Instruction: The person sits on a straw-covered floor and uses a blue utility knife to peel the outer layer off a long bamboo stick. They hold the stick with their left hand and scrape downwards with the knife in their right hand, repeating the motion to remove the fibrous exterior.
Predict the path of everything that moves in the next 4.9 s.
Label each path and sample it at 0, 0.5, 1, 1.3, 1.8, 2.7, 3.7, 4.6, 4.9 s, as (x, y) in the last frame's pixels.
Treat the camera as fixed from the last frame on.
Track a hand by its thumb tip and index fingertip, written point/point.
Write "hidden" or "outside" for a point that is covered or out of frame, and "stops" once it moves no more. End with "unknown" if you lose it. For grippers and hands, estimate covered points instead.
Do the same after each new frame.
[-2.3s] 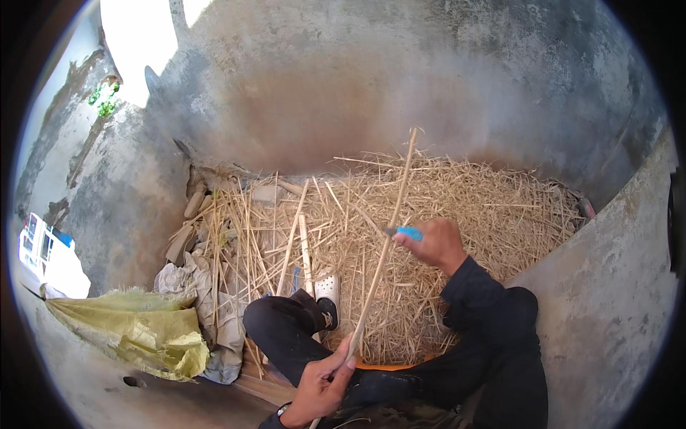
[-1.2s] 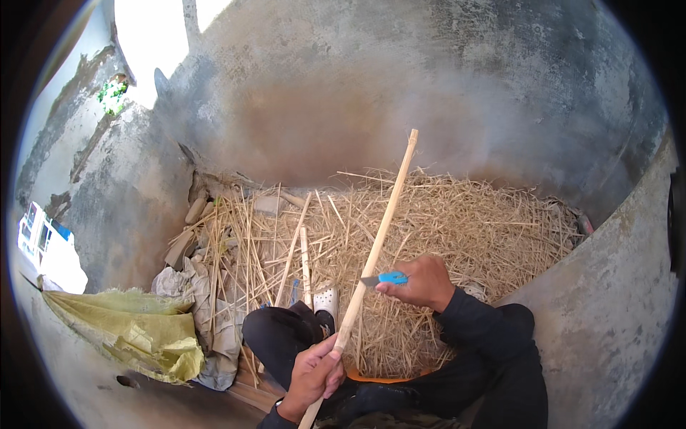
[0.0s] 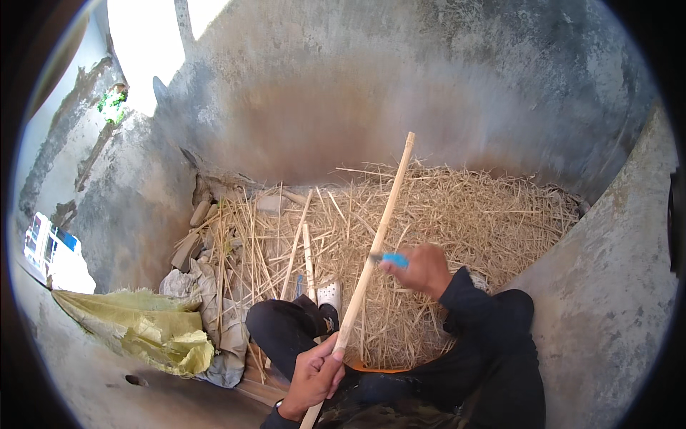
long bamboo stick: (366, 277) (392, 287) (371, 277) (368, 273) (374, 279) (372, 276) (356, 275) (370, 273) (380, 271)
blue utility knife: (392, 260) (453, 188) (471, 188) (397, 255) (401, 251) (411, 231) (395, 245) (397, 257) (423, 217)
left hand: (343, 353)/(348, 332) (352, 376)/(357, 351) (344, 362)/(348, 340) (343, 350)/(347, 328) (349, 359)/(351, 335) (347, 359)/(346, 331) (335, 357)/(337, 334) (342, 357)/(351, 334) (345, 362)/(357, 341)
right hand: (382, 265)/(409, 267) (437, 189)/(456, 210) (459, 181)/(470, 208) (384, 270)/(413, 267) (389, 258)/(415, 261) (397, 243)/(425, 243) (390, 248)/(414, 253) (381, 279)/(411, 270) (409, 227)/(432, 230)

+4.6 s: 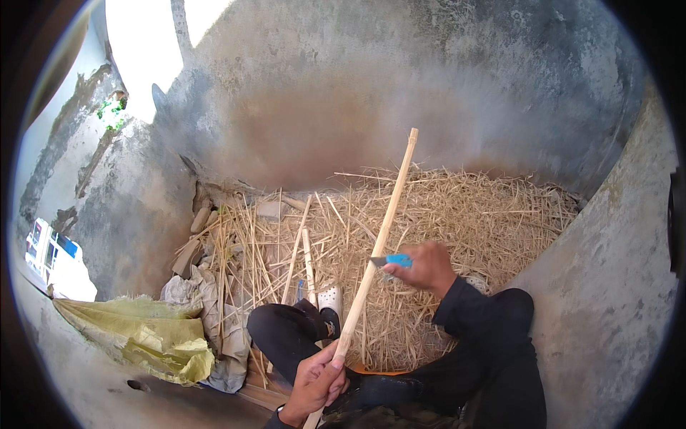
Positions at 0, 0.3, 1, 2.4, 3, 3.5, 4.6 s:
long bamboo stick: (368, 277) (377, 275) (422, 292) (385, 279) (365, 293) (372, 275) (376, 277)
blue utility knife: (394, 261) (419, 220) (491, 188) (436, 205) (502, 182) (405, 247) (404, 258)
left hand: (341, 360)/(350, 338) (345, 365)/(356, 344) (353, 396)/(360, 374) (351, 375)/(356, 351) (333, 399)/(336, 377) (348, 356)/(350, 332) (352, 367)/(349, 340)
right hand: (379, 283)/(408, 274) (405, 231)/(429, 233) (473, 180)/(486, 197) (424, 207)/(446, 214) (487, 169)/(495, 195) (388, 265)/(415, 263) (390, 272)/(417, 267)

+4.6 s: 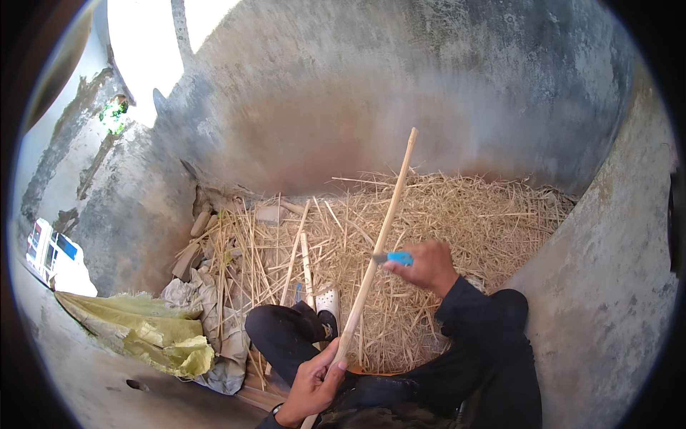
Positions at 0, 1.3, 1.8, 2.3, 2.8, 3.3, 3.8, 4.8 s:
long bamboo stick: (369, 277) (362, 280) (362, 272) (368, 272) (368, 273) (398, 280) (359, 279) (374, 267)
blue utility knife: (397, 258) (456, 185) (395, 248) (381, 283) (389, 268) (446, 188) (475, 175) (401, 250)
left hand: (345, 364)/(343, 338) (336, 374)/(337, 353) (340, 363)/(337, 338) (343, 366)/(341, 340) (345, 367)/(340, 341) (356, 386)/(356, 365) (331, 382)/(331, 358) (342, 366)/(345, 339)
right hand: (383, 272)/(410, 268) (445, 179)/(458, 203) (381, 268)/(407, 266) (372, 290)/(398, 278) (380, 272)/(410, 266) (434, 189)/(454, 205) (463, 167)/(472, 192) (391, 251)/(417, 252)

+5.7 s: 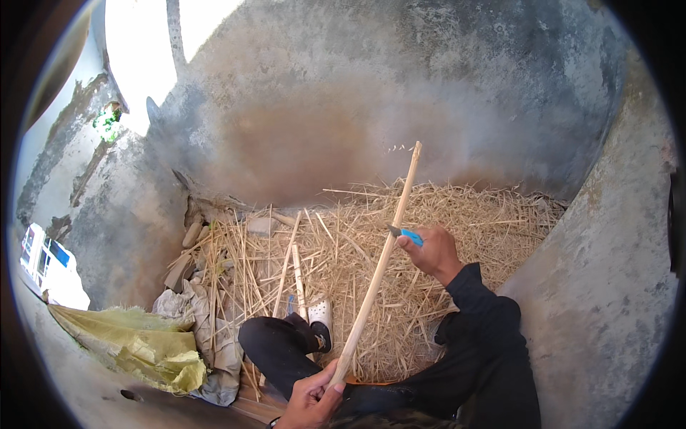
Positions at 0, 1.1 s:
right hand: (396, 246)/(420, 251) (387, 259)/(411, 262)

